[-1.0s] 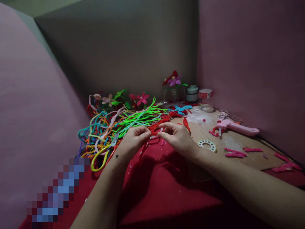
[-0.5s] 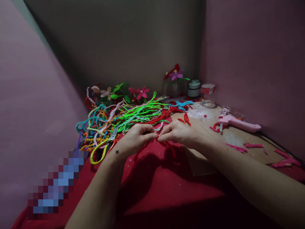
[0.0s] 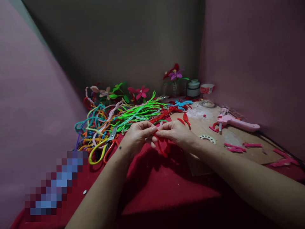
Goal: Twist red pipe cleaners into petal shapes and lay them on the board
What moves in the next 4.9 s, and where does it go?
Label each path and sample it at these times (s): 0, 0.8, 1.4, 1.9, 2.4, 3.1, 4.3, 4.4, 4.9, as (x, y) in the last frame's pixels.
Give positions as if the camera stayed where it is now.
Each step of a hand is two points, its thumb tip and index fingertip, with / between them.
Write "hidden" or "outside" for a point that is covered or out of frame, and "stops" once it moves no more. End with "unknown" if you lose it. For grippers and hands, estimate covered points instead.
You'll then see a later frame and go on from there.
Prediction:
red pipe cleaner: (157, 135) (162, 131) (162, 128) (166, 124) (164, 126) (163, 126) stops
left hand: (160, 129)/(156, 131) (167, 133)/(162, 139) (165, 132)/(160, 139) (159, 126)/(165, 123) (162, 132)/(166, 132) (162, 132)/(162, 134) stops
right hand: (157, 134)/(157, 139) (161, 125)/(165, 126) (162, 122)/(165, 125) (166, 118)/(167, 120) (164, 120)/(167, 121) (165, 120)/(164, 124) (162, 123)/(164, 128) (161, 123)/(163, 127) (160, 125)/(163, 130)

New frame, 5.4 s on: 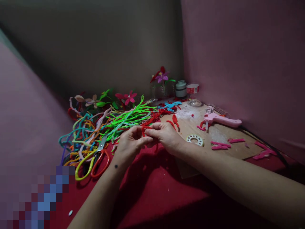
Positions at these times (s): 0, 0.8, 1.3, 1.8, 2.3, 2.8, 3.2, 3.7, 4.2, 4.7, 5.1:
red pipe cleaner: (144, 130) (149, 130) (150, 129) (150, 123) (154, 123) (152, 124) (148, 131) (149, 131) (146, 131) (147, 128) (149, 128)
left hand: (153, 137)/(147, 133) (150, 140)/(149, 133) (146, 142)/(146, 142) (138, 133)/(133, 128) (154, 140)/(153, 145) (145, 132)/(143, 137) (151, 136)/(150, 140) (149, 134)/(147, 140) (146, 132)/(147, 137) (146, 133)/(145, 138) (149, 135)/(148, 141)
right hand: (144, 131)/(147, 135) (149, 124)/(150, 127) (152, 120)/(154, 122) (156, 115)/(158, 117) (158, 114)/(159, 115) (153, 117)/(156, 121) (147, 126)/(150, 132) (146, 131)/(146, 134) (147, 131)/(145, 130) (147, 131)/(145, 132) (149, 133)/(149, 132)

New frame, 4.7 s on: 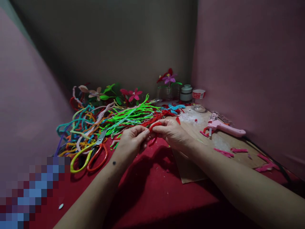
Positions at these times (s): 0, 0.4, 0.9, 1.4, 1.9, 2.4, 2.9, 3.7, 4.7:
red pipe cleaner: (152, 127) (155, 127) (155, 128) (153, 128) (146, 123) (146, 122) (146, 125) (149, 126) (152, 128)
left hand: (152, 131)/(150, 137) (154, 134)/(152, 140) (153, 135)/(153, 141) (151, 136)/(150, 140) (146, 128)/(145, 130) (149, 129)/(148, 129) (150, 134)/(150, 130) (154, 134)/(156, 130) (148, 133)/(152, 132)
right hand: (153, 130)/(150, 130) (153, 132)/(154, 131) (154, 134)/(154, 132) (151, 133)/(153, 136) (150, 130)/(152, 135) (152, 125)/(155, 126) (150, 130)/(153, 131) (150, 130)/(156, 131) (153, 126)/(157, 130)

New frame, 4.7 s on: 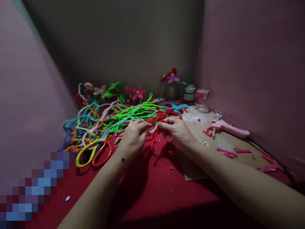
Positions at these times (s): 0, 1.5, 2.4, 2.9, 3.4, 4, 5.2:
left hand: (152, 131)/(156, 130) (157, 136)/(152, 142) (157, 139)/(151, 147) (157, 132)/(154, 136) (154, 132)/(155, 135) (154, 128)/(153, 130) (155, 132)/(155, 133)
right hand: (157, 123)/(161, 127) (159, 120)/(161, 125) (154, 130)/(157, 134) (154, 128)/(155, 132) (154, 128)/(158, 133) (157, 130)/(159, 133) (153, 133)/(158, 135)

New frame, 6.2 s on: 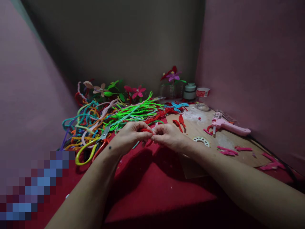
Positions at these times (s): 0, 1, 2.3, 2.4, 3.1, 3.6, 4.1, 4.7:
red pipe cleaner: (149, 132) (149, 132) (151, 132) (151, 131) (152, 129) (150, 132) (151, 124) (157, 125)
left hand: (152, 136)/(152, 135) (151, 137)/(153, 137) (153, 125)/(151, 131) (152, 125)/(151, 130) (153, 125)/(150, 129) (152, 125)/(151, 130) (155, 126)/(155, 130) (155, 131)/(155, 133)
right hand: (151, 138)/(156, 140) (153, 139)/(157, 141) (152, 137)/(157, 141) (152, 136)/(157, 140) (153, 135)/(155, 141) (153, 138)/(154, 143) (152, 136)/(154, 141) (155, 127)/(159, 130)

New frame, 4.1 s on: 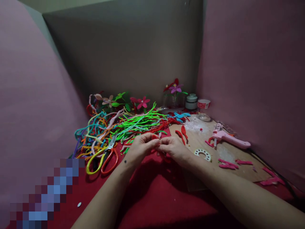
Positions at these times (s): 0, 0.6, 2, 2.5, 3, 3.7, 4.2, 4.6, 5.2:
red pipe cleaner: (156, 137) (162, 137) (169, 134) (169, 131) (166, 133) (168, 134) (159, 139) (160, 141) (164, 140)
left hand: (160, 140)/(160, 143) (160, 143)/(160, 145) (172, 145)/(167, 147) (164, 138)/(160, 137) (156, 135)/(155, 143) (170, 149)/(165, 146) (160, 137)/(160, 137) (162, 141)/(159, 145) (141, 130)/(141, 132)
right hand: (157, 148)/(159, 153) (160, 140)/(163, 142) (165, 133)/(166, 137) (166, 131)/(169, 137) (163, 136)/(166, 142) (165, 134)/(167, 139) (159, 143)/(163, 148) (160, 148)/(162, 151) (161, 140)/(167, 145)

